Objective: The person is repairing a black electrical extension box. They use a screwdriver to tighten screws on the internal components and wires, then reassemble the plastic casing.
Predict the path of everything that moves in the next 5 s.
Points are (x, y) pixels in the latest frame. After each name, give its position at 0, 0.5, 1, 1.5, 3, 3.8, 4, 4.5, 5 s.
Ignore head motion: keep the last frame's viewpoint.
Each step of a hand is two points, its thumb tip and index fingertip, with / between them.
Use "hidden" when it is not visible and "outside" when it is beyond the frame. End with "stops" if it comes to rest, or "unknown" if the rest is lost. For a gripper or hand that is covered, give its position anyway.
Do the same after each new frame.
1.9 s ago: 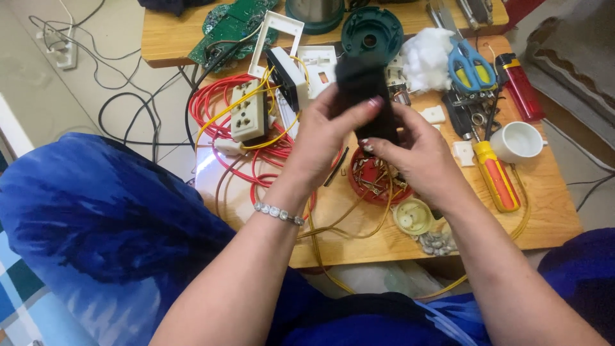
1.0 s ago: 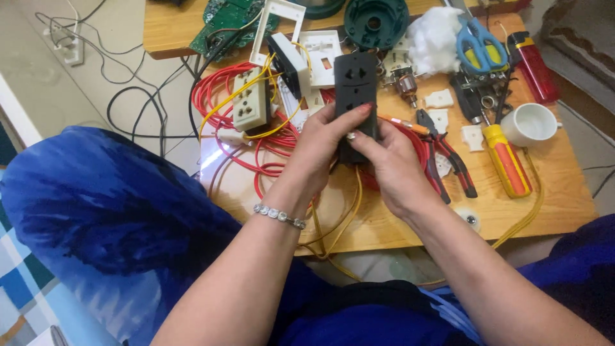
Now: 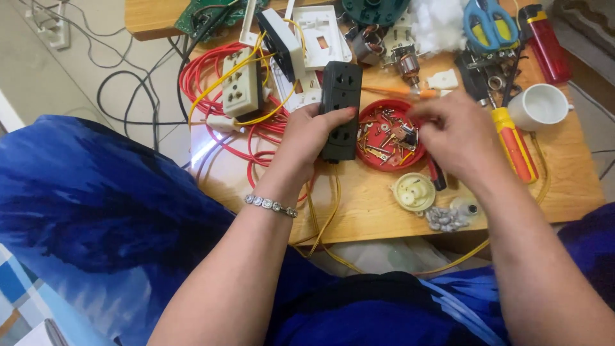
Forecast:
black extension box: (340, 111) (344, 110) (346, 110) (354, 114) (347, 114) (348, 114) (349, 115) (351, 117) (362, 121)
small metal screw: hidden hidden hidden hidden hidden hidden hidden (408, 119) (387, 93)
left hand: (359, 109)/(339, 109) (350, 113)/(349, 114) (365, 110)/(344, 108) (373, 117)/(354, 113) (371, 114)/(346, 115) (373, 114)/(349, 115) (372, 115)/(350, 115) (375, 118)/(355, 118) (381, 127)/(367, 124)
right hand: (427, 127)/(412, 117) (423, 139)/(421, 127) (401, 143)/(395, 138) (407, 132)/(410, 126) (408, 127)/(401, 119) (412, 129)/(412, 122) (411, 130)/(409, 125) (414, 127)/(413, 118) (398, 98)/(391, 85)

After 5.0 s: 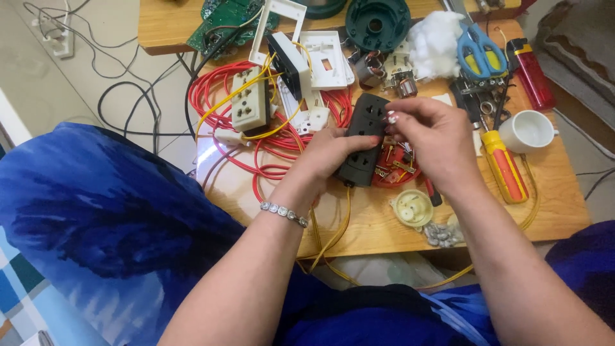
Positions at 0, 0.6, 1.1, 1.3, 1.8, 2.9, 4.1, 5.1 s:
black extension box: (363, 139) (368, 138) (372, 137) (375, 137) (381, 136) (388, 139) (346, 121) (346, 120)
small metal screw: (387, 114) (375, 124) (379, 121) hidden hidden (351, 105) stops
left hand: (382, 145)/(367, 142) (384, 146)/(369, 143) (386, 144)/(376, 139) (387, 146)/(375, 138) (391, 149)/(380, 139) (398, 144)/(386, 142) (360, 129)/(341, 122) (358, 129)/(339, 122)
right hand: (398, 119)/(391, 107) (382, 131)/(384, 124) (380, 123)/(400, 116) (379, 123)/(406, 111) (378, 125)/(398, 108) (402, 107)/(401, 115) (406, 166)/(387, 160) (427, 155)/(409, 141)

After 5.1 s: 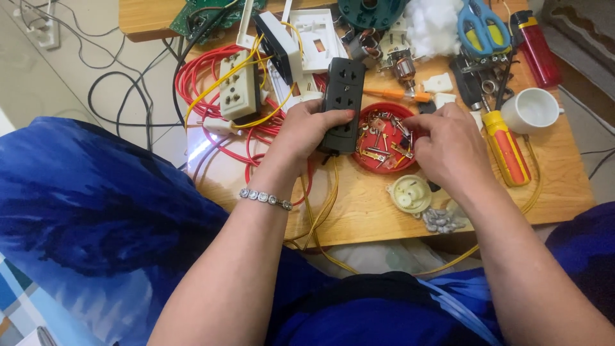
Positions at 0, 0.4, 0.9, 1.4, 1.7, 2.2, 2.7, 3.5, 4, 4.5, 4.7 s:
small metal screw: hidden hidden hidden hidden hidden hidden hidden (384, 108) (366, 112) (358, 114) (357, 115)
left hand: (353, 115)/(335, 109) (352, 115)/(334, 109) (353, 116)/(338, 106) (354, 116)/(336, 108) (354, 117)/(335, 109) (357, 117)/(337, 109) (354, 117)/(334, 110) (346, 98)/(334, 105) (350, 105)/(333, 106) stops
right hand: (427, 140)/(408, 126) (431, 138)/(411, 127) (434, 143)/(412, 143) (427, 135)/(402, 122) (418, 129)/(392, 124) (408, 125)/(378, 113) (377, 124)/(371, 117) (390, 119)/(384, 105) (379, 113)/(377, 107) (362, 116)/(366, 110) (359, 118)/(363, 111)

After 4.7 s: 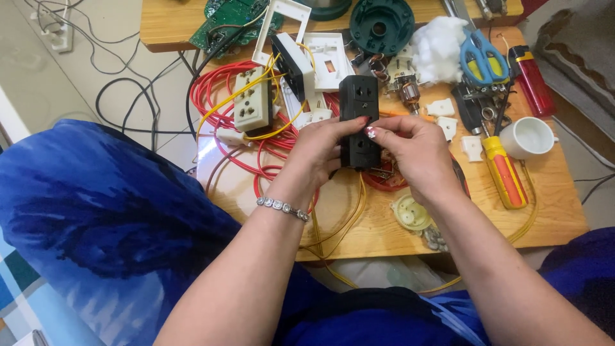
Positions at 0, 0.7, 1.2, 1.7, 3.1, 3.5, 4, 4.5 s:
thin orange screwdriver: (400, 115) (400, 115) (400, 115) (400, 115) (414, 121) (413, 117) (408, 141) (407, 141)
left hand: (363, 119)/(347, 117) (362, 116)/(348, 114) (366, 104)/(355, 108) (369, 110)/(353, 105) (380, 132)/(361, 120) (372, 129)/(351, 119) (365, 135)/(349, 122) (366, 141)/(349, 123)
right hand: (368, 133)/(372, 127) (369, 128)/(379, 126) (365, 126)/(366, 132) (358, 133)/(362, 129) (419, 122)/(422, 116) (422, 135)/(430, 121) (421, 160)/(416, 146) (425, 152)/(418, 141)

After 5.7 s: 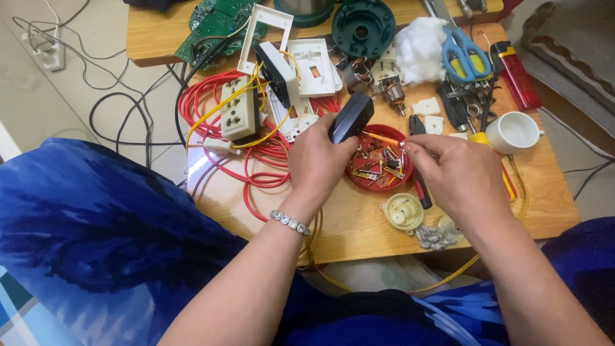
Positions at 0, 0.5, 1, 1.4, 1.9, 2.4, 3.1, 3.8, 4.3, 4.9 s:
right hand: (412, 150)/(413, 142) (409, 165)/(407, 157) (413, 148)/(404, 158) (413, 154)/(411, 146) (400, 162)/(403, 149) (392, 165)/(400, 157) (407, 150)/(403, 170) (406, 152)/(401, 162) (401, 155)/(396, 152) (407, 156)/(399, 157)

